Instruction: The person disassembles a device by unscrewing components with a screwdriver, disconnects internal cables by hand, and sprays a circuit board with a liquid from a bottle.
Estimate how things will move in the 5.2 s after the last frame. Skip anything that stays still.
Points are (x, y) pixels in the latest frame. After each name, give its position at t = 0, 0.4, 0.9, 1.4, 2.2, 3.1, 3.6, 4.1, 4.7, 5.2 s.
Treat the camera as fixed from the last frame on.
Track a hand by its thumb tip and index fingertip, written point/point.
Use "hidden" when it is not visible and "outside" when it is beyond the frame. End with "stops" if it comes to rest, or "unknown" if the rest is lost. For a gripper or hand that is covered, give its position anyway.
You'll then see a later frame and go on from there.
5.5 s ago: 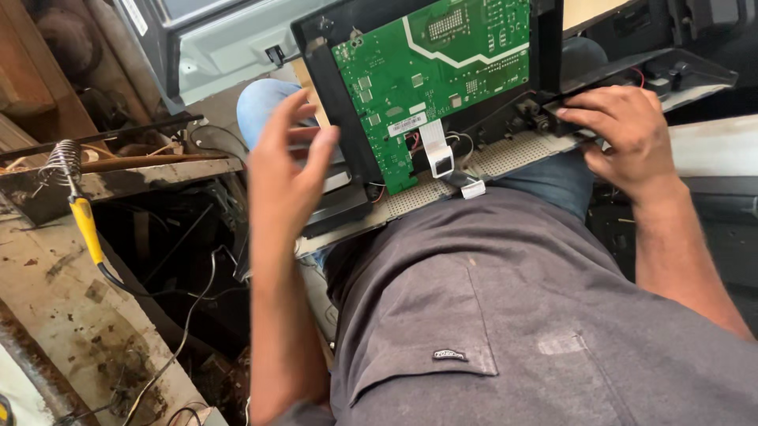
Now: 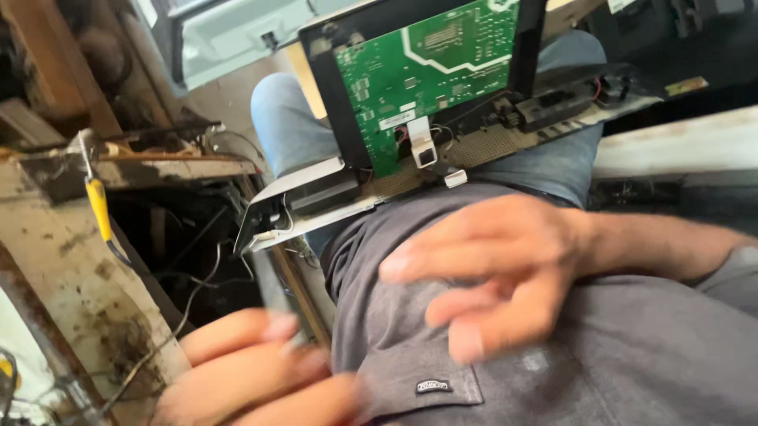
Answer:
red-handled screwdriver: hidden (417, 302) (403, 303) (424, 300) (448, 295) (426, 306) (432, 309) (438, 302) (473, 282) hidden
left hand: (375, 378)/(348, 372) (415, 248)/(407, 215) (374, 179)/(379, 161) (379, 171)/(386, 151) (413, 198)/(413, 185) (405, 190)/(394, 184) (408, 185)/(401, 176) (408, 175)/(395, 171) (381, 146)/(376, 136) (172, 177)/(170, 165)
right hand: (437, 295)/(455, 301) (465, 378)/(453, 357) (443, 391)/(437, 357) (453, 405)/(441, 367) (509, 373)/(527, 398) (416, 260)/(407, 260) (432, 272)/(411, 265) (432, 279)/(418, 273) (442, 269)/(429, 261) (589, 102)/(587, 96)

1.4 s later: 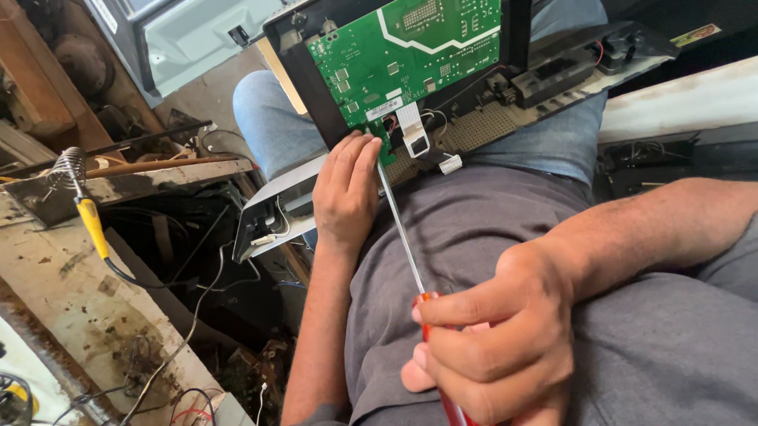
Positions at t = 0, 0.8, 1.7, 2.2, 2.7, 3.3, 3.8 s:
red-handled screwdriver: (423, 293) (448, 287) (427, 299) (432, 302) (439, 294) (471, 275) hidden
left hand: (369, 160)/(374, 138) (406, 185)/(404, 172) (396, 178)/(384, 173) (400, 171)/(391, 164) (399, 161)/(384, 158) (369, 132)/(363, 122) (152, 187)/(148, 175)
right hand: (456, 407)/(441, 368) (514, 369)/(534, 393) (411, 253)/(401, 254) (428, 265)/(406, 259) (429, 273)/(413, 267) (438, 262)/(422, 256) (588, 63)/(586, 57)

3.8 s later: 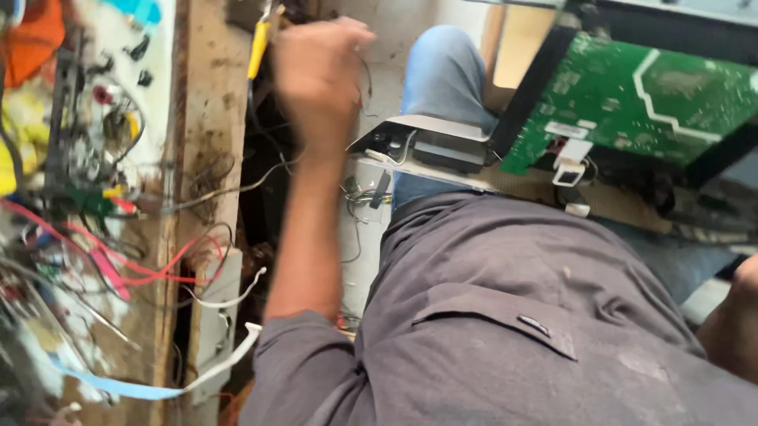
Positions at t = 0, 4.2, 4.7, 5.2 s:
black TV back cover with green circuit board: (622, 124) hidden (670, 117) (672, 116)

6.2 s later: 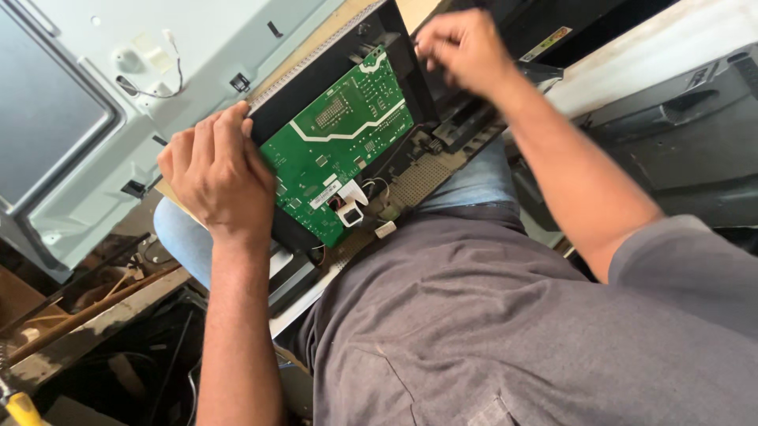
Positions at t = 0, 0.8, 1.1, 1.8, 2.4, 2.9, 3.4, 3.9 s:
black TV back cover with green circuit board: (338, 148) (337, 151) (339, 146) (338, 244) (364, 298) (361, 302) stops
black power cord: hidden (417, 40) (416, 58) (441, 134) (435, 212) (432, 219) (456, 212) (453, 212)
left hand: (238, 123)/(242, 113) (231, 127)/(235, 115) (238, 126)/(238, 113) (233, 324)/(217, 283) (456, 397)/(410, 327) (460, 403)/(414, 337) (462, 406)/(416, 340) (466, 412)/(414, 341)
right hand: (407, 29)/(403, 39) (412, 21)/(407, 29) (404, 47)/(401, 52) (462, 220)/(437, 204) (495, 297)/(466, 282) (496, 294)/(485, 275) (485, 292)/(501, 275) (492, 286)/(488, 275)

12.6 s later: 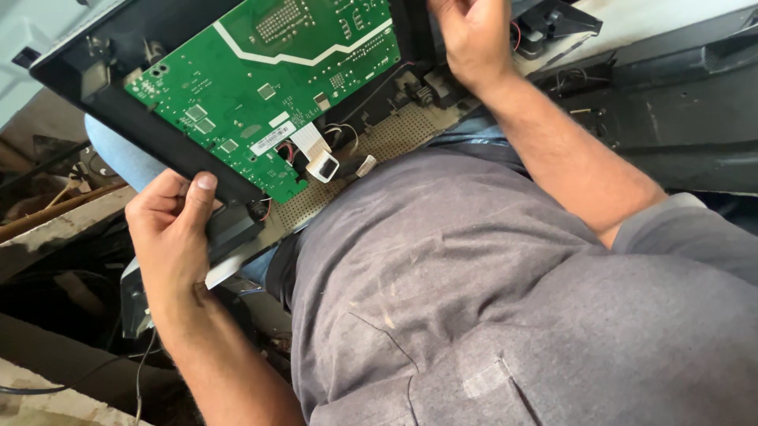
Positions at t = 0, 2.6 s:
black TV back cover with green circuit board: (278, 95) (275, 111)
left hand: (209, 176)/(204, 205) (209, 177)/(213, 160)
right hand: outside/(434, 8) (296, 58)/(287, 41)

